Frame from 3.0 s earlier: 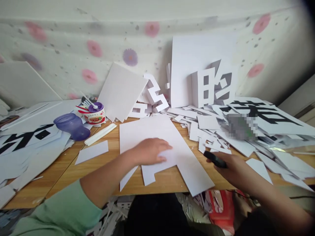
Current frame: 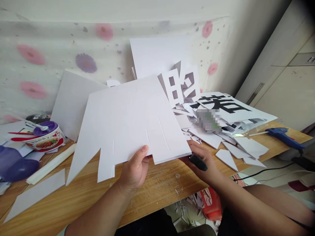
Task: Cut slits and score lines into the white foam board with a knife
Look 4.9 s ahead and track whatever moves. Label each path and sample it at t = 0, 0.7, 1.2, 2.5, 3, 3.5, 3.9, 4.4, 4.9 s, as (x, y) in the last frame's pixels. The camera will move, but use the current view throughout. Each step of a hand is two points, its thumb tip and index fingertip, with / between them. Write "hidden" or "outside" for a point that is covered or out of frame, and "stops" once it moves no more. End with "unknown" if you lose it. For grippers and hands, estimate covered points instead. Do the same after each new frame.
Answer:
notched white foam board: (130, 125) (116, 125) hidden (129, 188) (130, 187) (123, 186) stops
black utility knife: (197, 162) (189, 160) (172, 184) (183, 165) (211, 151) (185, 164) (179, 171) (178, 172) (175, 174)
rectangular white foam offcut: (171, 159) (163, 156) (156, 180) hidden hidden hidden hidden hidden hidden
left hand: (147, 144)/(148, 139) (139, 140)/(138, 134) unknown
right hand: (180, 156)/(179, 156) (174, 149)/(176, 149) (170, 172)/(170, 172) (173, 176)/(175, 179) (195, 148)/(195, 157) (168, 159)/(171, 157) (164, 167)/(165, 163) (163, 167)/(164, 163) (161, 166)/(160, 164)

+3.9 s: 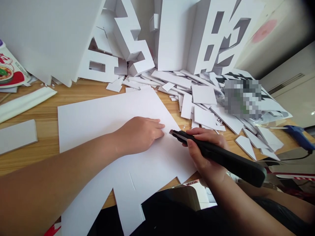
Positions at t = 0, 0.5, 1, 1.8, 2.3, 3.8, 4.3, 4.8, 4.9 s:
notched white foam board: (125, 157) (125, 157) (125, 157) (125, 157) (125, 157) (125, 157) (125, 157) (134, 146) (134, 151)
black utility knife: (219, 155) (216, 155) (212, 156) (210, 167) (223, 179) outside (224, 155) (201, 128) (202, 129)
left hand: (155, 133)/(161, 138) (156, 132)/(162, 137) (160, 138)/(165, 135) (163, 138)/(169, 127) (163, 137)/(169, 127) (162, 135)/(168, 125) (151, 142)/(151, 118) (59, 158)/(44, 150) (56, 153)/(40, 145)
right hand: (188, 144)/(197, 140) (186, 143)/(194, 140) (184, 142)/(187, 140) (184, 153)/(185, 148) (193, 161)/(195, 156) (228, 212)/(235, 210) (222, 161)/(216, 158) (195, 141)/(188, 135) (197, 144)/(190, 137)

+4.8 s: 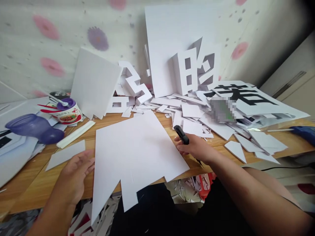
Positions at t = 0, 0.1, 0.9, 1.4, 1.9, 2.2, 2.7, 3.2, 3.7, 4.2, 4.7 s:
notched white foam board: (135, 152) (135, 155) (135, 139) (146, 137) (161, 148) (156, 154) (152, 153) (124, 152) (144, 156) (140, 156) (140, 156)
black utility knife: (183, 136) (182, 137) (203, 158) (226, 179) (211, 162) (187, 150) (197, 178) (177, 163) (191, 151) (163, 149) (162, 150)
left hand: (97, 158)/(91, 154) (96, 155)/(90, 151) (105, 117)/(106, 113) (119, 111)/(117, 111) (142, 121)/(144, 116) (145, 155)/(149, 132) (140, 135)/(138, 122) (107, 123)/(106, 122) (131, 135)/(131, 126) (140, 158)/(143, 131) (141, 158)/(143, 131)

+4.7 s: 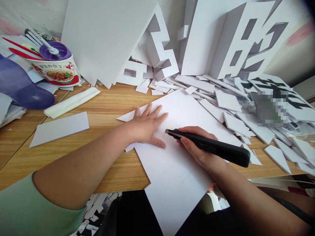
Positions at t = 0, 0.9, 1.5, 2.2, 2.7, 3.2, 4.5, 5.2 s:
black utility knife: (209, 146) (208, 158) (213, 164) (217, 167) (232, 184) (253, 207) outside (304, 196)
left hand: (167, 148)/(167, 113) (169, 147)/(169, 113) (169, 144)/(168, 114) (168, 129)/(169, 113) (169, 129)/(170, 114) (169, 128)/(169, 113) (169, 127)/(169, 113) (166, 129)/(168, 114)
right hand: (181, 139)/(179, 131) (183, 147)/(179, 140) (186, 152)/(182, 144) (187, 153)/(184, 148) (197, 164)/(192, 157) (208, 178)/(203, 168) (249, 227)/(241, 211) (244, 169)/(235, 152)

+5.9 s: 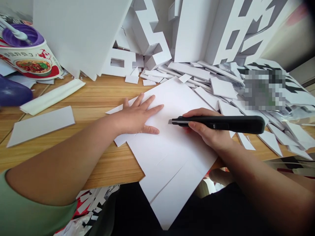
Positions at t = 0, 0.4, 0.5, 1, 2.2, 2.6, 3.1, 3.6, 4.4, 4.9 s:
black utility knife: (219, 123) (218, 125) (218, 129) (215, 139) (244, 172) (267, 193) (300, 225) outside outside (274, 217)
left hand: (159, 131)/(162, 107) (159, 131)/(162, 107) (159, 131)/(162, 106) (159, 130)/(161, 105) (161, 129)/(161, 104) (161, 129)/(161, 104) (163, 128)/(162, 105) (165, 127)/(162, 104) (164, 131)/(161, 106) (157, 118)/(153, 97)
right hand: (188, 123)/(184, 117) (187, 125)/(184, 119) (185, 127)/(182, 121) (187, 134)/(183, 128) (206, 157)/(203, 148) (217, 168)/(214, 159) (235, 188)/(232, 175) (244, 201)/(242, 186) (259, 212)/(255, 200) (240, 206)/(232, 202)

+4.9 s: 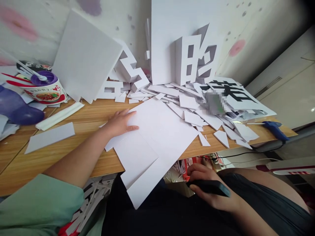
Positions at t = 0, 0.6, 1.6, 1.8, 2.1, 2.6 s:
notched white foam board: (148, 139) (155, 119) (169, 102) (170, 101) (169, 103) (176, 79)
black utility knife: (209, 187) (214, 139) (227, 101) (234, 100) (230, 98) (232, 97)
left hand: (138, 127)/(136, 112) (116, 95)/(116, 99) (132, 100)/(130, 95) (131, 100)/(130, 95) (132, 99)/(131, 96) (166, 126)/(168, 105)
right hand: (191, 183)/(187, 182) (189, 142)/(181, 140) (205, 105)/(203, 103) (207, 104)/(205, 102) (206, 102)/(202, 104) (213, 97)/(208, 98)

